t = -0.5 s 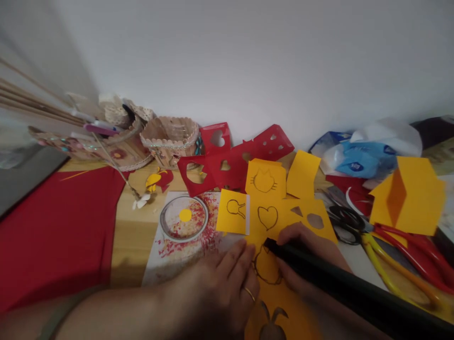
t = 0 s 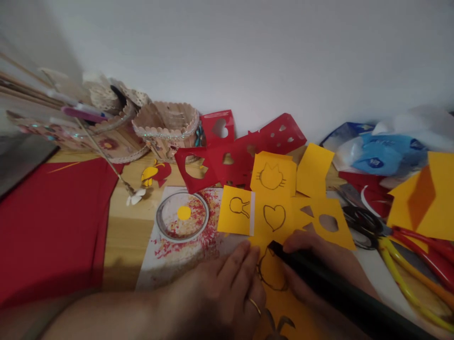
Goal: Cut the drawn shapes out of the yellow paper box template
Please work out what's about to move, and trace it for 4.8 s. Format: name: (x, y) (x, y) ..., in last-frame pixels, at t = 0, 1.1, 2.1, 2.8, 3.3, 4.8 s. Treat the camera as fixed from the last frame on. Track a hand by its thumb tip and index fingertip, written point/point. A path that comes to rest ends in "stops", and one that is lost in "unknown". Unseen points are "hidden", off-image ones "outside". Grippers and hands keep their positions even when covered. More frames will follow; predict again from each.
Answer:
yellow paper box template with drawn shapes: (273, 236) (273, 237) (273, 238) (274, 238) (270, 237) (259, 227)
black craft knife: (337, 291) (330, 290) (331, 293) (348, 302) outside (325, 277)
left hand: (257, 294)/(257, 274) (255, 292)/(256, 272) (253, 288)/(256, 272) (258, 296)/(257, 273) (265, 304)/(272, 282) (273, 290)/(279, 265)
right hand: (289, 259)/(287, 254) (289, 261)/(293, 266) (296, 267)/(297, 269) (298, 272)/(297, 268) (362, 237)/(372, 228) (282, 248)/(286, 246)

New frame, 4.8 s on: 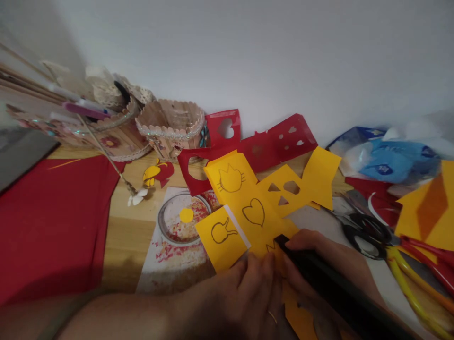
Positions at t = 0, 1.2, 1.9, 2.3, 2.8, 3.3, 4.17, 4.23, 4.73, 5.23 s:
yellow paper box template with drawn shapes: (264, 232) (264, 234) (275, 243) (276, 244) (275, 242) (276, 242) (275, 243) (275, 243) (275, 243) (269, 265)
black craft knife: (333, 289) (325, 290) (425, 278) (379, 314) (358, 299) (351, 301) (346, 302) (346, 303) (364, 298) (367, 321)
left hand: (278, 300)/(284, 273) (271, 299)/(282, 275) (256, 301)/(260, 279) (277, 320)/(271, 295) (286, 329)/(274, 295) (278, 325)/(271, 296) (273, 319)/(269, 296) (273, 317)/(269, 295) (274, 319)/(270, 298) outside/(257, 326)
right hand: (287, 256)/(292, 254) (289, 266)/(297, 266) (336, 249)/(342, 235) (302, 261)/(299, 263) (298, 262)/(294, 264) (293, 265)/(296, 269) (299, 272)/(302, 276) (299, 272)/(302, 277) (317, 277)/(317, 271) unknown

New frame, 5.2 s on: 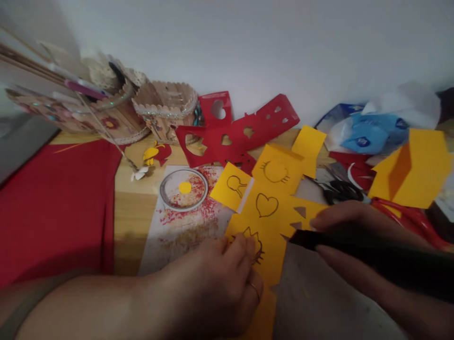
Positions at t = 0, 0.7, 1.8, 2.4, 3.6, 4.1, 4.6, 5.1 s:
yellow paper box template with drawn shapes: (260, 223) (261, 228) (261, 229) (261, 229) (253, 221) (248, 216) stops
black craft knife: (333, 249) (332, 273) (322, 279) (314, 282) (363, 258) (345, 268) (329, 264) (327, 264)
left hand: (249, 282)/(249, 267) (248, 288)/(246, 274) (245, 294)/(244, 275) (246, 292)/(244, 277) (265, 336)/(279, 274) (279, 301)/(267, 248) (265, 285)/(269, 248) (262, 284)/(268, 250)

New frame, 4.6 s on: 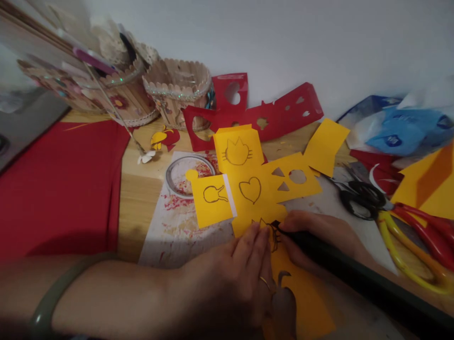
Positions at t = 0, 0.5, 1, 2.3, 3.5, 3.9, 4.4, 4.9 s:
yellow paper box template with drawn shapes: (257, 211) (257, 210) (257, 211) (269, 206) (269, 207) (274, 207) stops
black craft knife: (344, 269) (342, 268) (342, 269) (344, 279) (349, 281) (358, 250) (352, 257) (349, 256)
left hand: (270, 282)/(276, 245) (267, 280)/(275, 246) (266, 281)/(275, 247) (266, 276)/(266, 234) (260, 258)/(276, 238) (251, 253)/(271, 240) (247, 249)/(268, 241) (248, 250)/(267, 243)
right hand: (289, 232)/(287, 240) (289, 233)/(287, 234) (293, 234)/(290, 237) (290, 239)/(289, 238) (293, 244)/(288, 249) (293, 236)/(286, 238) (295, 243)/(293, 243) (296, 244)/(291, 248)

